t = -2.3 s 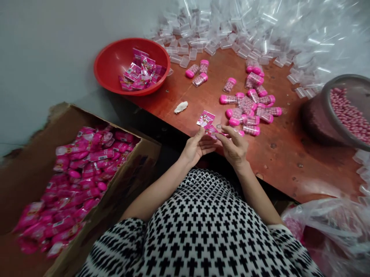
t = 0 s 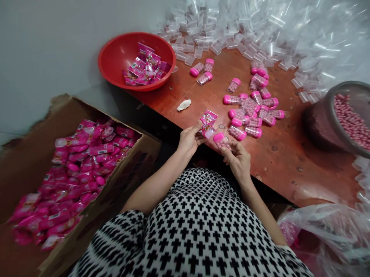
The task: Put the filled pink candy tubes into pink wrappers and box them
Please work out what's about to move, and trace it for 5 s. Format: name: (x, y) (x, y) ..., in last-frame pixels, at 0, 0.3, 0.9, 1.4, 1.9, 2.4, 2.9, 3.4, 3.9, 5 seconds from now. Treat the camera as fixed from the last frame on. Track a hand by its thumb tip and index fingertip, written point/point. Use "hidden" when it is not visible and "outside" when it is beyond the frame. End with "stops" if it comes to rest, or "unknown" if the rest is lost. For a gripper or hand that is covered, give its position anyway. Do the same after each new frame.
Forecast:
pink-capped candy tube: (221, 141) (224, 139) (220, 142) (215, 144) (218, 140) (217, 139) (219, 140) (221, 138) (219, 138) (195, 126)
pink printed wrapper: (207, 131) (205, 131) (206, 129) (207, 129) (213, 128) (215, 123) (217, 124) (218, 124) (218, 124) (193, 122)
left hand: (203, 120)/(201, 128) (201, 120)/(199, 128) (202, 120)/(201, 127) (206, 120)/(204, 128) (213, 124)/(212, 128) (222, 127)/(214, 135) (225, 131)/(219, 135) (226, 134)/(221, 139) (225, 133)/(219, 139) (191, 131)/(192, 134)
right hand: (223, 146)/(224, 144) (227, 145)/(231, 137) (223, 144)/(220, 148) (219, 143)/(215, 147) (221, 142)/(218, 146) (220, 142)/(216, 145) (220, 143)/(218, 142) (223, 140)/(219, 144) (222, 141)/(218, 144) (211, 136)/(211, 135)

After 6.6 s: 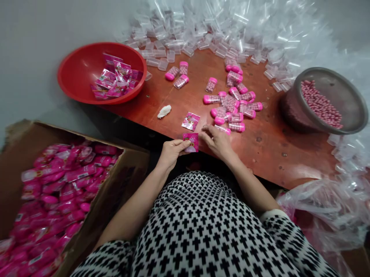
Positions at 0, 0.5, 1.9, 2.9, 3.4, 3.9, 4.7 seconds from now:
pink-capped candy tube: (223, 130) (220, 136) (196, 145) (198, 142) (199, 140) (198, 142) (195, 141)
pink printed wrapper: (190, 142) (189, 143) (183, 134) (190, 127) (191, 126) (194, 129) (190, 134)
left hand: (192, 141)/(191, 144) (192, 138)/(188, 143) (190, 128)/(190, 134) (199, 131)/(198, 138) (200, 132)/(199, 139) (203, 136)/(202, 142) (198, 135)/(197, 143)
right hand: (201, 133)/(202, 130) (226, 139)/(225, 130) (197, 149)/(198, 143) (201, 145)/(202, 140) stops

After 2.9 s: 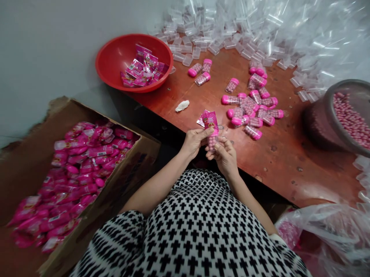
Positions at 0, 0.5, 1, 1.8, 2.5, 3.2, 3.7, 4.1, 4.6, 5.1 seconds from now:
pink printed wrapper: (210, 123) (211, 123) (212, 126) (208, 131) hidden hidden hidden hidden hidden hidden
pink printed wrapper: (203, 119) (203, 119) (203, 119) (203, 119) (203, 119) (208, 117) (204, 125) (191, 124) (189, 129) (191, 126)
left hand: (215, 129)/(212, 136) (216, 130)/(213, 137) (218, 135)/(216, 141) (214, 133)/(210, 141) (117, 130)/(134, 123) (207, 124)/(209, 120) (201, 125)/(200, 127) (193, 125)/(191, 128) (189, 128)/(188, 131) (191, 124)/(189, 126)
right hand: (215, 144)/(216, 139) (216, 142)/(216, 138) (216, 143)/(217, 139) (215, 143)/(217, 139) (205, 141)/(206, 142) (217, 129)/(219, 127) (206, 122)/(213, 115) (205, 118)/(207, 109) (238, 114)/(229, 109) (222, 136)/(224, 137)

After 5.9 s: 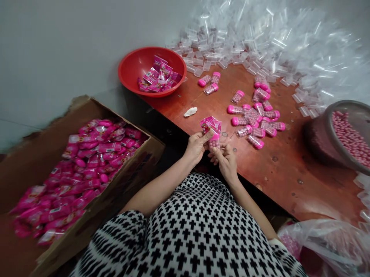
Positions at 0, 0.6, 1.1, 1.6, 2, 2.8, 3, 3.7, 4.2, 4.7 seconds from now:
pink printed wrapper: (213, 125) (213, 125) (213, 125) (213, 125) (213, 125) (213, 125) (213, 125) (214, 124) (215, 134) (205, 134)
left hand: (215, 131)/(211, 135) (219, 132)/(215, 139) (219, 133)/(217, 140) (220, 137)/(215, 144) (216, 138)/(213, 144) (155, 118)/(158, 115) (192, 113)/(190, 107) (214, 132)/(217, 128) (214, 138)/(214, 139) (206, 131)/(203, 135)
right hand: (214, 147)/(216, 147) (214, 145)/(216, 146) (216, 144)/(217, 146) (215, 146)/(216, 149) (217, 146)/(215, 146) (212, 140)/(212, 145) (212, 144)/(212, 148) (225, 137)/(225, 141) (217, 134)/(218, 130) (242, 120)/(239, 120)

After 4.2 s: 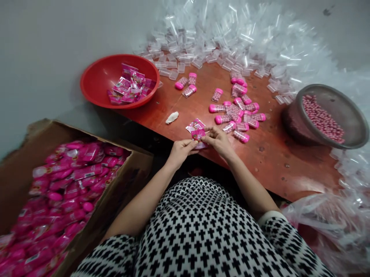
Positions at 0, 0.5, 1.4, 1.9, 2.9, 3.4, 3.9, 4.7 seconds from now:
pink-capped candy tube: (223, 119) (221, 117) (201, 145) (203, 143) (201, 143) (198, 143) (196, 143) hidden
pink printed wrapper: (199, 138) (190, 139) (193, 131) (198, 127) (198, 131) (193, 131) (193, 135) hidden
left hand: (199, 141)/(200, 142) (190, 136)/(189, 140) (196, 131)/(195, 138) (204, 135)/(202, 143) (206, 138)/(203, 147) (200, 135)/(200, 145) (199, 138)/(198, 149) (113, 135)/(126, 125)
right hand: (201, 137)/(203, 132) (225, 117)/(222, 117) (202, 145)/(201, 149) (205, 144)/(201, 148) (205, 142)/(202, 149) (202, 143)/(199, 149) (202, 145)/(200, 148) (201, 142)/(202, 145)

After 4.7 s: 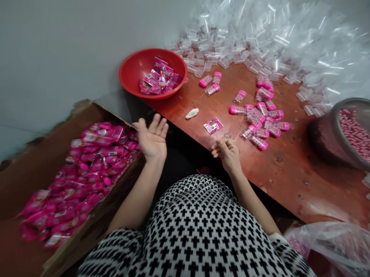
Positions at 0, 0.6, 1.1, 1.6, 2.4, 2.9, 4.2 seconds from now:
pink-capped candy tube: (249, 132) (249, 132) (249, 132) (250, 132) (220, 147) (218, 148) (220, 142)
pink printed wrapper: (213, 125) (219, 122) (223, 142) (208, 139) (207, 134) (210, 134) (223, 127)
left hand: (142, 120)/(152, 113) (214, 129)/(216, 125) (222, 143)/(219, 144) (206, 131)/(204, 136) (207, 132)/(206, 134) (212, 130)/(211, 137) (225, 134)/(221, 138)
right hand: (218, 140)/(218, 144) (224, 133)/(226, 132) (229, 131)/(230, 132) (244, 134)/(252, 135) (218, 149)/(221, 146) (217, 148)/(221, 147) (220, 144)/(221, 144)

